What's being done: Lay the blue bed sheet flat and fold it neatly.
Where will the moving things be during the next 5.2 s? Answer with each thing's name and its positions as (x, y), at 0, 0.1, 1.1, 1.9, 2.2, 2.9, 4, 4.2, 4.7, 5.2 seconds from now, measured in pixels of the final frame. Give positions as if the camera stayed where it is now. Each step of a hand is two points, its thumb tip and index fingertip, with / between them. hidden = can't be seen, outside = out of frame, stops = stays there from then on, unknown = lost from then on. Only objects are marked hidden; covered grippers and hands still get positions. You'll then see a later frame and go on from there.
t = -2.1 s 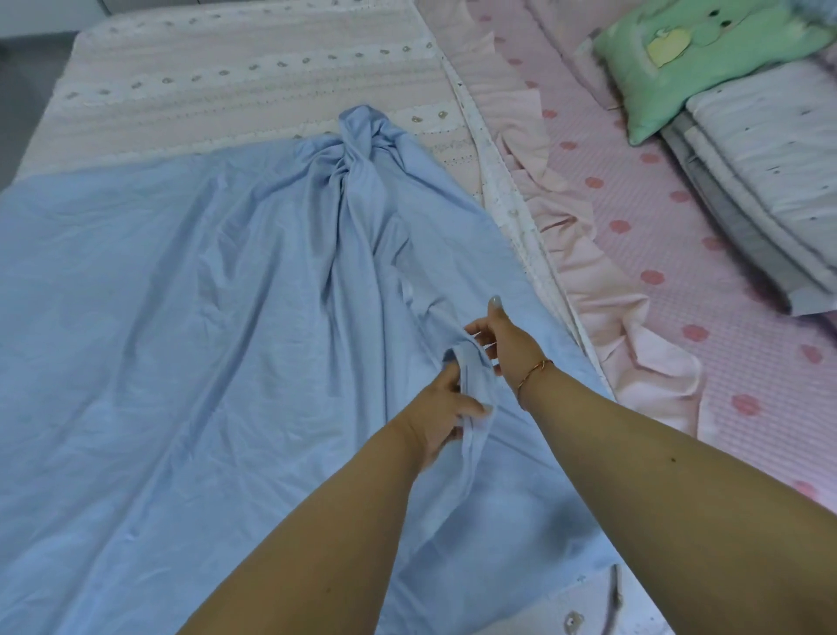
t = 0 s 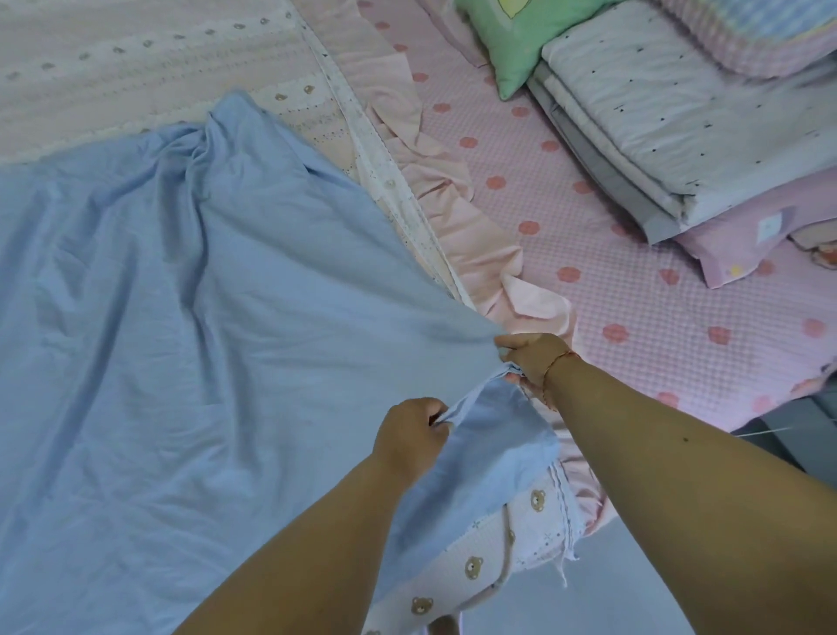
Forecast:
light blue bed sheet: (209, 354) (211, 352) (197, 372) (220, 363) (221, 361) (196, 381) (159, 374) stops
left hand: (442, 422)/(434, 434) (453, 431)/(433, 444) (414, 454)/(419, 453) (446, 453)/(451, 446) (447, 454)/(456, 446) (419, 474)/(416, 451) outside outside outside unknown

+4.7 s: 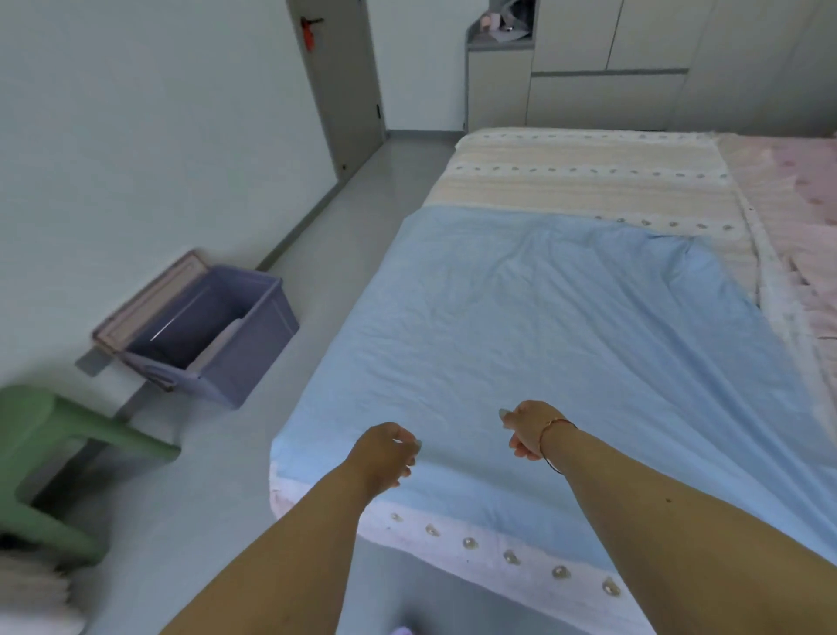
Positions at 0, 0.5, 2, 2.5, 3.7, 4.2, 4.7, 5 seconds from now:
light blue bed sheet: (549, 347) (549, 347) (549, 347) (395, 326) (407, 308) (389, 277) (399, 232) (409, 212)
left hand: (414, 441)/(417, 447) (244, 459)/(245, 463) (291, 420)/(300, 423) (287, 422)/(286, 410) (297, 369)/(292, 373) (297, 319)/(294, 323) (327, 249)/(330, 252) (345, 213)/(354, 216)
right hand: (500, 411)/(508, 437) (348, 414)/(354, 440) (317, 383)/(318, 388) (318, 387)/(317, 397) (365, 412)/(374, 430) (382, 339)/(386, 358) (413, 260)/(414, 261) (426, 203)/(434, 217)

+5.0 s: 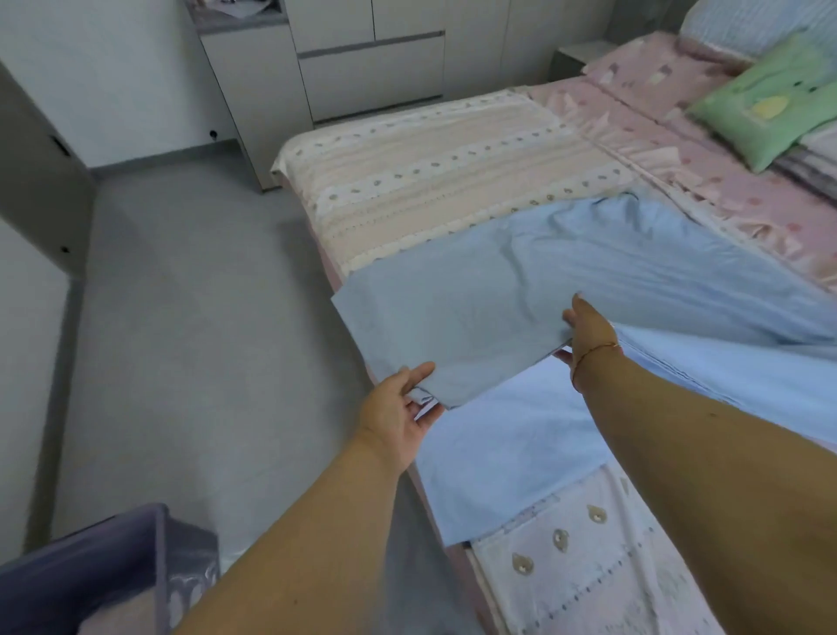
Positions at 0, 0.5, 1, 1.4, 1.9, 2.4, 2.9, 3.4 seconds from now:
light blue bed sheet: (569, 321) (504, 255) (476, 242) (465, 249) (489, 257) (525, 256) (549, 272) (550, 251)
left hand: (412, 372)/(438, 369) (335, 290)/(354, 289) (321, 267)/(339, 268) (320, 270)/(329, 287) (409, 255)/(410, 261) (471, 255)/(474, 269) (506, 260)/(511, 276) (515, 261)/(520, 269)
right hand: (573, 292)/(559, 301) (459, 224)/(460, 235) (418, 202)/(424, 219) (410, 227)/(415, 245) (425, 226)/(421, 254) (516, 257)/(491, 284) (561, 290)/(545, 313) (582, 276)/(567, 275)

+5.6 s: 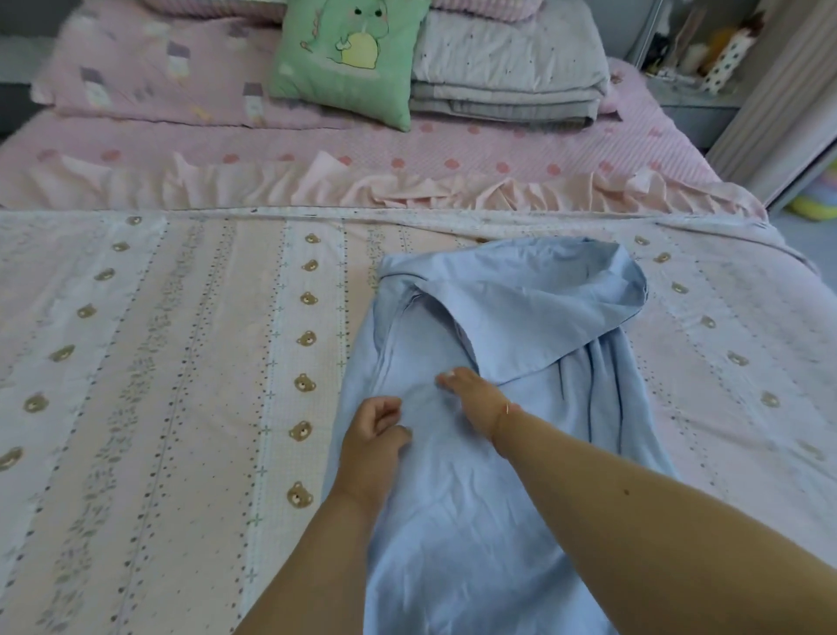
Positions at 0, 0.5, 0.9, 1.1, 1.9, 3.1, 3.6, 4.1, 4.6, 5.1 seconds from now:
light blue bed sheet: (504, 399) (501, 390) (488, 406) (457, 460) (457, 460) (457, 460) (457, 460) outside outside outside
left hand: (404, 431)/(404, 404) (422, 380)/(426, 357) (383, 366)/(369, 331) (471, 430)/(467, 400) outside/(484, 567) outside outside outside outside outside
right hand: (442, 372)/(442, 367) (458, 375)/(441, 382) (517, 374)/(506, 375) (511, 414)/(495, 404) (617, 614)/(585, 530) outside outside outside outside outside

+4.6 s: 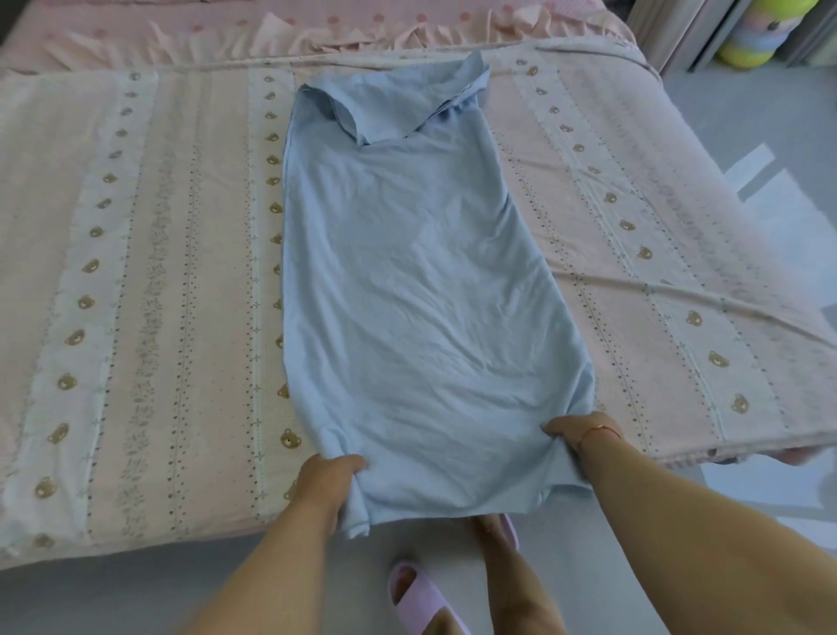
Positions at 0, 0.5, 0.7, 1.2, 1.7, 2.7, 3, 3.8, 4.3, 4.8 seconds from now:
light blue bed sheet: (425, 295) (413, 249) (405, 211) (414, 203) (402, 174) (398, 184) (398, 184) (404, 203) (403, 189) (413, 221)
left hand: (374, 462)/(355, 468) (328, 331)/(335, 335) (319, 301)/(316, 300) (306, 216)/(307, 235) (282, 138)/(297, 151) (381, 229)/(367, 212) (381, 234)/(365, 222) (355, 253)/(349, 275) (343, 221)/(334, 238) unknown
right hand: (541, 430)/(572, 431) (553, 301)/(550, 317) (536, 257)/(529, 267) (523, 190)/(519, 211) (504, 125)/(500, 133) (523, 204)/(530, 216) (510, 211)/(537, 205) (473, 238)/(488, 258) (489, 201)/(500, 214) unknown

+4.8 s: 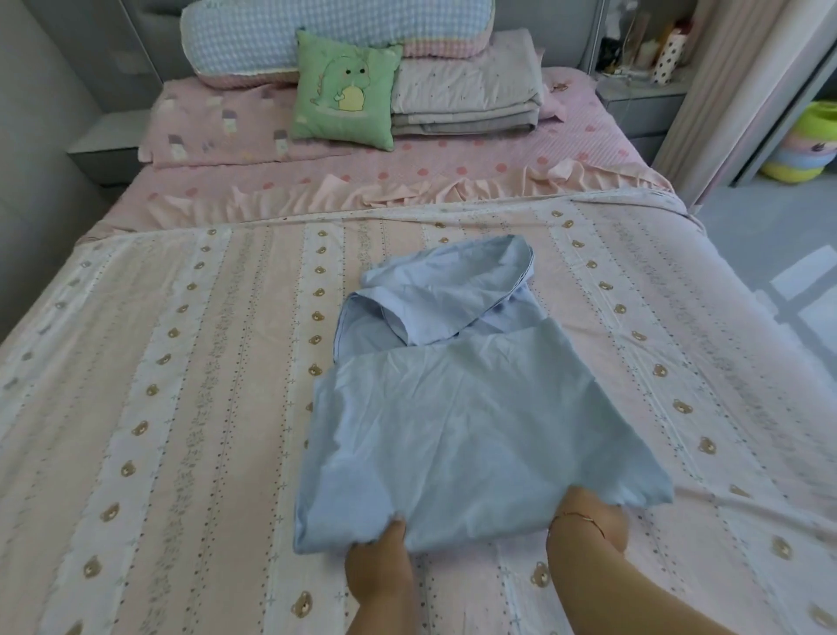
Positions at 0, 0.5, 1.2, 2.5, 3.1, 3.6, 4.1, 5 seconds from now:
light blue bed sheet: (449, 373) (457, 397) (457, 397) (450, 358) (451, 359) (449, 344) (453, 344) (448, 358)

